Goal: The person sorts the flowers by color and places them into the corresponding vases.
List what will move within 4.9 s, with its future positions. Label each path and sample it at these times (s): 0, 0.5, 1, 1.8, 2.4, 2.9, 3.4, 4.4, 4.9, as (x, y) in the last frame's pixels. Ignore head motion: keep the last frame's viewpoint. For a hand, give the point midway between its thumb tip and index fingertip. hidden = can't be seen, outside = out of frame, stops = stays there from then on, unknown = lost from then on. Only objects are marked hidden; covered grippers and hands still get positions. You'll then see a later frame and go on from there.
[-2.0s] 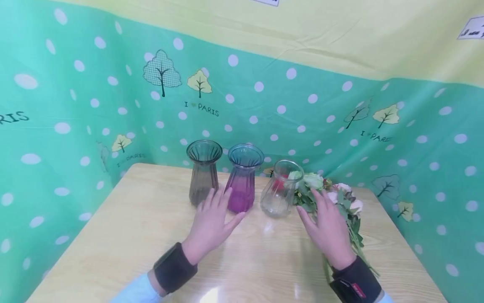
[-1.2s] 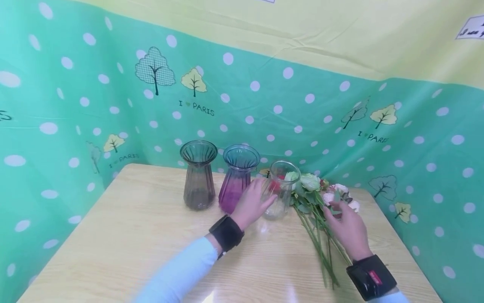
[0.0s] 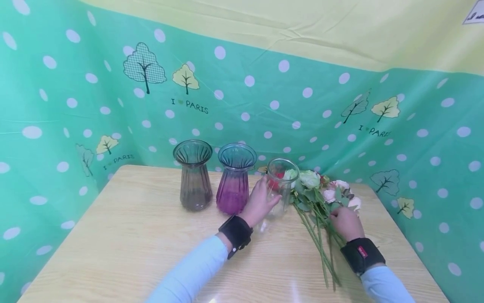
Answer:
white rose: (317, 202) (344, 189) (361, 166) (363, 153) (356, 145) (323, 142) (301, 145) (296, 144) (296, 144)
right hand: (331, 221) (345, 193) (353, 170) (348, 155) (337, 150) (308, 151) (292, 156) (301, 161) (325, 201)

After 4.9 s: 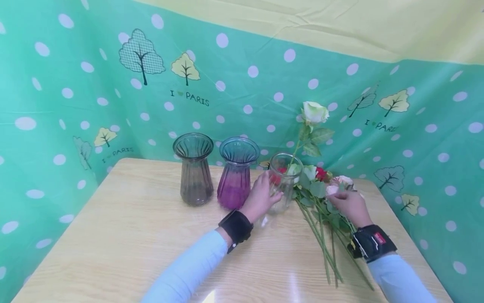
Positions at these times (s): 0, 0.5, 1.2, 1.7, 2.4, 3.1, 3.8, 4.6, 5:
white rose: (307, 194) (307, 194) (337, 180) (355, 163) (376, 146) (352, 137) (324, 133) (311, 140) (309, 139)
right hand: (328, 198) (324, 218) (333, 197) (339, 173) (354, 148) (332, 144) (306, 150) (294, 155) (293, 153)

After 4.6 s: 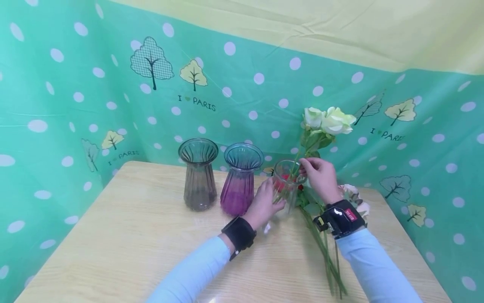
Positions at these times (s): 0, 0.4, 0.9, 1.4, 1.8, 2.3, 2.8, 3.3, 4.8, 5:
white rose: (320, 203) (320, 203) (320, 203) (320, 203) (320, 203) (320, 203) (334, 188) (363, 170) (335, 158) (334, 156)
right hand: (298, 160) (297, 159) (305, 163) (317, 179) (328, 214) (331, 225) (333, 205) (353, 174) (313, 165) (316, 165)

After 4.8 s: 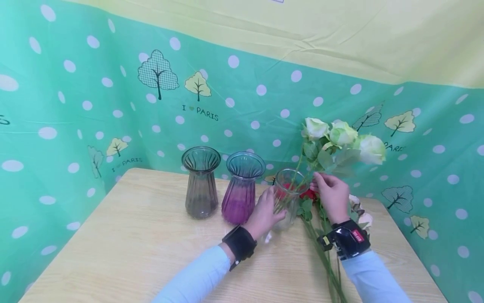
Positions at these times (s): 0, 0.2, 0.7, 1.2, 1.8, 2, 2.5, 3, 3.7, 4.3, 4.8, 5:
red rose: (325, 212) (325, 212) (325, 212) (325, 212) (325, 212) (325, 212) (325, 212) (325, 212) (324, 213) (332, 211) (350, 198) (359, 190)
right hand: (314, 173) (316, 174) (318, 170) (309, 177) (323, 194) (331, 200) (340, 213) (332, 225) (324, 230) (328, 219) (335, 205) (344, 193)

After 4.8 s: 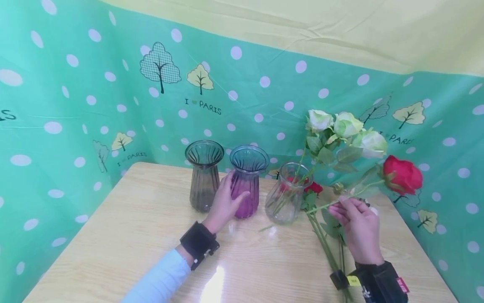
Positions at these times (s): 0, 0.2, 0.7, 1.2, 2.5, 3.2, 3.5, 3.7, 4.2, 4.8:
red rose: (355, 194) (365, 185) (372, 172) (368, 162) (316, 126) (264, 135) (256, 138) (255, 139) (254, 141) (250, 141)
right hand: (340, 200) (349, 188) (358, 170) (346, 160) (294, 136) (258, 145) (252, 148) stops

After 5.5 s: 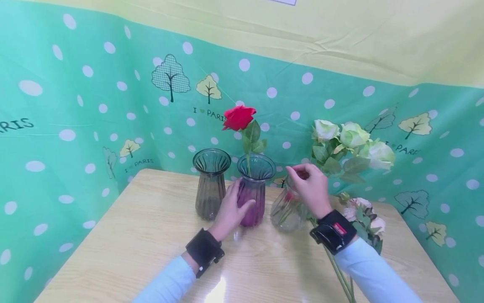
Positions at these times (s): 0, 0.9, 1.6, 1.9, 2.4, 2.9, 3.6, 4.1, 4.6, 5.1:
red rose: (324, 201) (324, 201) (326, 214) (339, 209) (348, 212) (380, 196) (381, 177) (354, 147) (306, 137) (291, 135)
right hand: (288, 170) (326, 226) (325, 237) (333, 229) (333, 219) (341, 199) (341, 176) (318, 151) (284, 147) (272, 143)

